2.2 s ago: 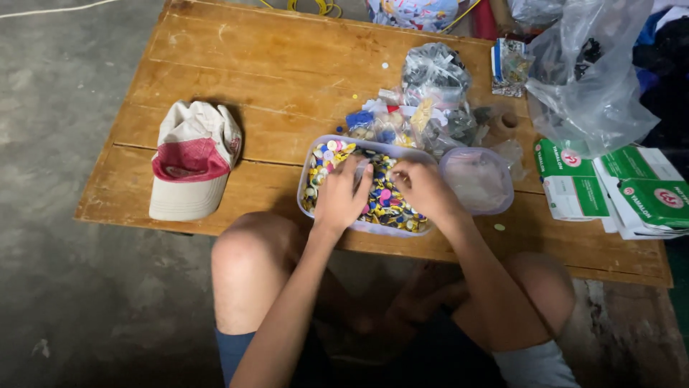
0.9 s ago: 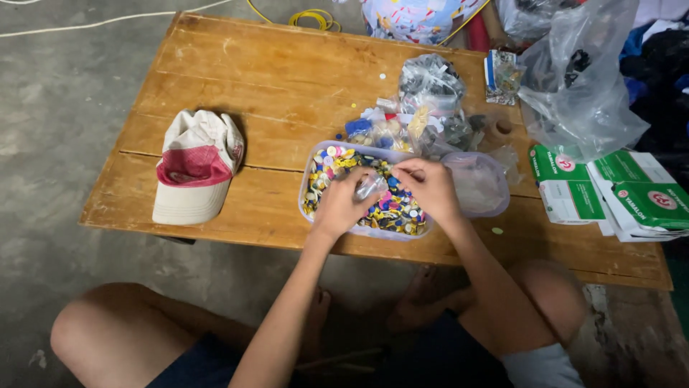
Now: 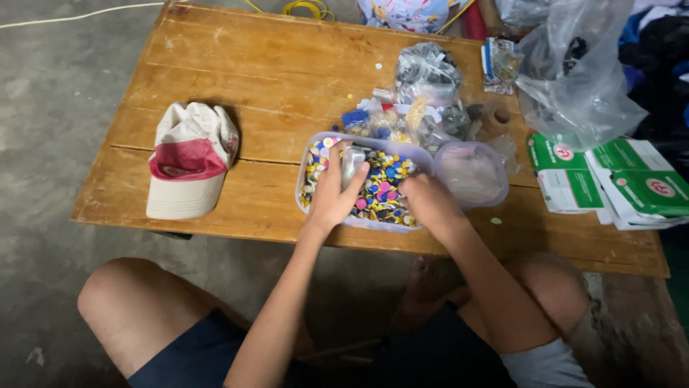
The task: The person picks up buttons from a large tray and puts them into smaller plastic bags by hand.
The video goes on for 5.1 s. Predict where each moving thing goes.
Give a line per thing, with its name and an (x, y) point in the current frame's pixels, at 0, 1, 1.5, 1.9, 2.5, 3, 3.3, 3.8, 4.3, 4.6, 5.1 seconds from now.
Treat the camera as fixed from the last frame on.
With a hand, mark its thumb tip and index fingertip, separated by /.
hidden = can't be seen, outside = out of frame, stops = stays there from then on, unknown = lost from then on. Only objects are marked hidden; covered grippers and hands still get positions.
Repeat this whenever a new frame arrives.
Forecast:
small clear bag of white buttons: (352, 164) (357, 163) (358, 162) (355, 163) (365, 168) (366, 169) (366, 171) (370, 173) (353, 156) (365, 168) (373, 166)
few white buttons: hidden (401, 187) hidden hidden hidden (419, 165) (412, 169) hidden hidden hidden hidden
white button: hidden hidden hidden hidden hidden hidden hidden hidden (378, 203) (386, 156) hidden
left hand: (368, 165)/(353, 144) (369, 167)/(356, 159) (369, 167)/(360, 160) (366, 164)/(360, 157) (375, 171)/(370, 157) (379, 175)/(371, 158) (381, 176)/(374, 158) (383, 182)/(375, 163) (362, 160)/(350, 145) (376, 175)/(366, 157) (377, 183)/(372, 161)
right hand: (406, 205)/(404, 204) (390, 192)/(383, 190) (400, 163)/(392, 158) (393, 164)/(388, 176) (386, 169)/(384, 163) (393, 152)/(384, 142) (418, 150)/(404, 146) (394, 148)/(381, 134) (378, 208)/(376, 201) (387, 155)/(386, 152) (391, 158)/(385, 151)

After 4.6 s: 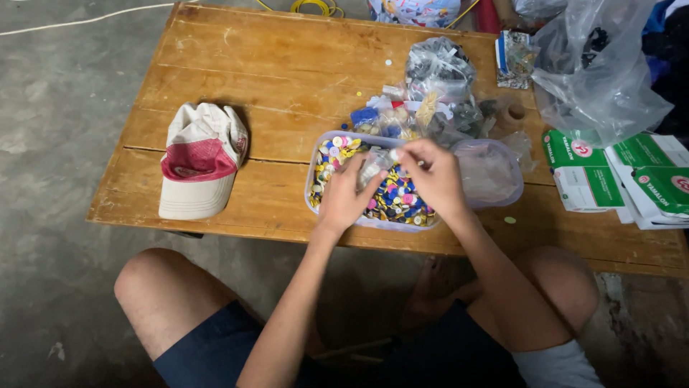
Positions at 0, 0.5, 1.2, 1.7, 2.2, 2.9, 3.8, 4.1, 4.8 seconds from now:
large lavender tray of mixed buttons: (376, 181) (376, 181) (380, 185) (382, 195) (380, 203) stops
small clear bag of white buttons: (374, 167) (382, 165) (343, 152) (345, 193) (343, 207) (349, 255) (360, 242) (362, 202) (362, 212)
white button: hidden hidden hidden hidden hidden hidden (380, 197) (400, 186) hidden
left hand: (386, 174)/(375, 156) (386, 183)/(381, 160) (357, 169)/(337, 156) (354, 210)/(333, 197) (352, 228)/(331, 206) (340, 261)/(355, 252) (341, 244)/(364, 236) (365, 209)/(366, 190) (370, 224)/(365, 202)
right hand: (396, 155)/(395, 151) (400, 157)/(395, 151) (372, 202)/(378, 193) (401, 243)/(403, 241) (385, 262)/(389, 244) (363, 232)/(362, 216) (384, 202)/(383, 195) (401, 191)/(406, 181) (375, 210)/(370, 203)

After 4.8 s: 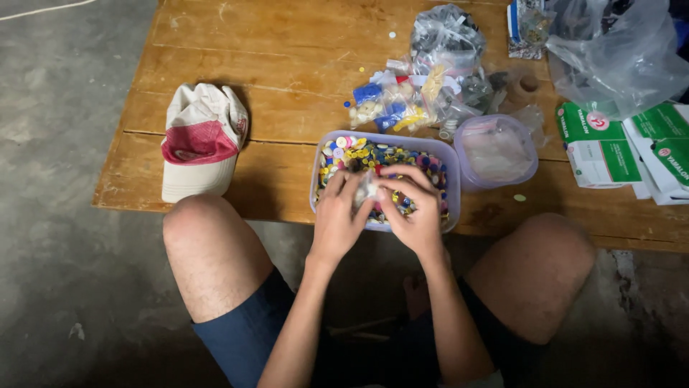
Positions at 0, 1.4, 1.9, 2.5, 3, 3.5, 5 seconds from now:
small clear bag of white buttons: (365, 190) (351, 189) (366, 174) (344, 163) (348, 170) (347, 175) (360, 175)
left hand: (374, 201)/(369, 179) (358, 189)/(354, 164) (380, 181)/(374, 155) (357, 161)/(343, 149) (369, 167)/(360, 164) (361, 166)/(361, 151) (373, 172)/(370, 155)
right hand: (379, 187)/(374, 180) (400, 169)/(391, 162) (394, 167)/(397, 159) (376, 180)/(378, 173) (374, 178)/(370, 175) (389, 170)/(380, 165) (386, 175)/(383, 164)

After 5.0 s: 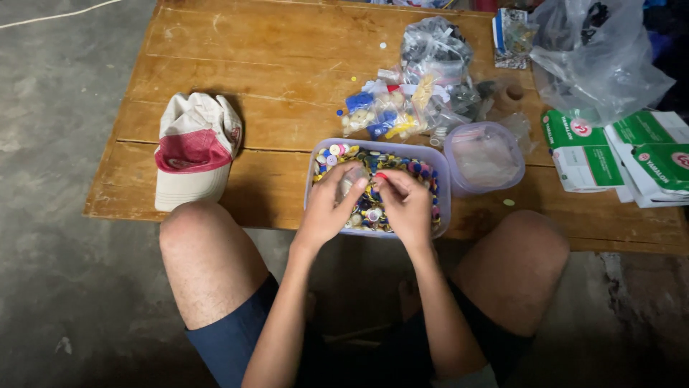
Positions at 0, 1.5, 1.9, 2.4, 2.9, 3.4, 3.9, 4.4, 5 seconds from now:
small clear bag of white buttons: (352, 182) (334, 169) (337, 170) (354, 184) (345, 172) stops
left hand: (365, 180)/(362, 163) (323, 159)/(333, 142) (336, 166)/(340, 150) (373, 191)/(363, 169) (348, 170)/(352, 153) (360, 180)/(352, 162) (348, 170)/(349, 161) (358, 174)/(354, 161) (370, 177)/(344, 145)
right hand: (378, 182)/(375, 172) (375, 189)/(373, 174) (354, 188)/(351, 182) (386, 175)/(386, 170) (392, 178)/(390, 172) (381, 191)/(385, 178) (373, 187)/(377, 179) (384, 182)/(382, 175) (373, 191)/(377, 174)

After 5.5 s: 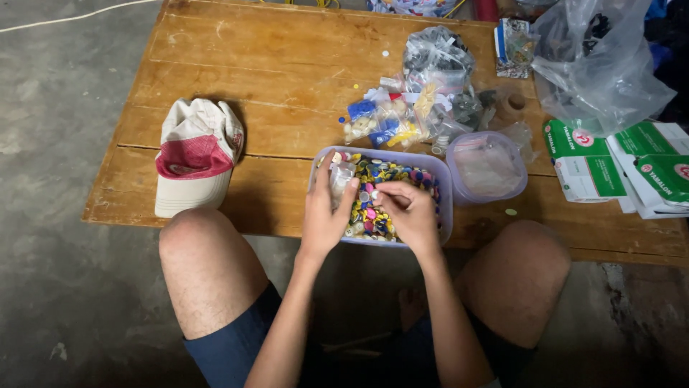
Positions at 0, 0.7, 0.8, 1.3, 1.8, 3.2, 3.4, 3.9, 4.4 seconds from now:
small clear bag of white buttons: (341, 182) (357, 197) (355, 188) (347, 185) (332, 180) (339, 184) (338, 184) (339, 187) (349, 190)
white button: hidden hidden hidden hidden hidden hidden (351, 216) (362, 203) (376, 187)
left hand: (355, 178)/(335, 150) (374, 206)/(372, 179) (368, 193)/(366, 172) (336, 173)/(347, 176) (324, 170)/(330, 163) (341, 174)/(344, 163) (340, 174)/(344, 164) (341, 174)/(343, 162) (368, 189)/(366, 179)
right hand: (377, 197)/(375, 185) (378, 192)/(373, 193) (397, 180)/(390, 175) (381, 200)/(374, 185) (349, 233)/(357, 220) (345, 228)/(347, 219) (349, 220)/(350, 215) (346, 224)/(346, 217) (386, 187)/(378, 180)

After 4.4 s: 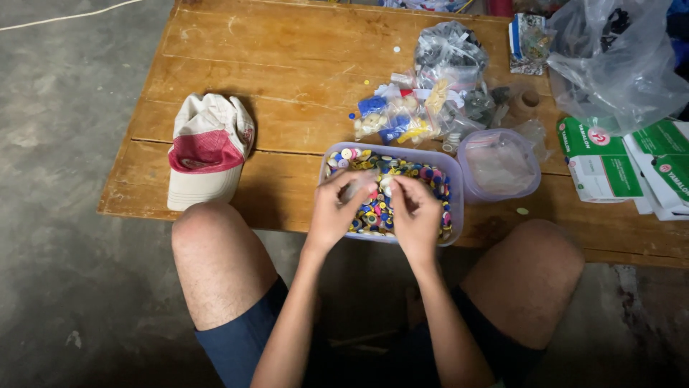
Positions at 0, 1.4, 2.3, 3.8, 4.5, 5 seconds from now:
small clear bag of white buttons: (358, 186) (364, 196) (385, 159) (403, 97) stops
small empty clear zip bag: hidden hidden hidden (494, 165) (360, 173) (374, 188)
left hand: (378, 186)/(377, 175) (381, 197)/(383, 181) (363, 178)/(358, 155) (390, 206)/(384, 194) (372, 194)/(379, 178) (371, 187)/(374, 187)
right hand: (396, 183)/(388, 177) (386, 193)/(379, 180) (411, 164)/(405, 157) (486, 153)/(486, 149) (360, 200)/(353, 194) (390, 194)/(391, 189)

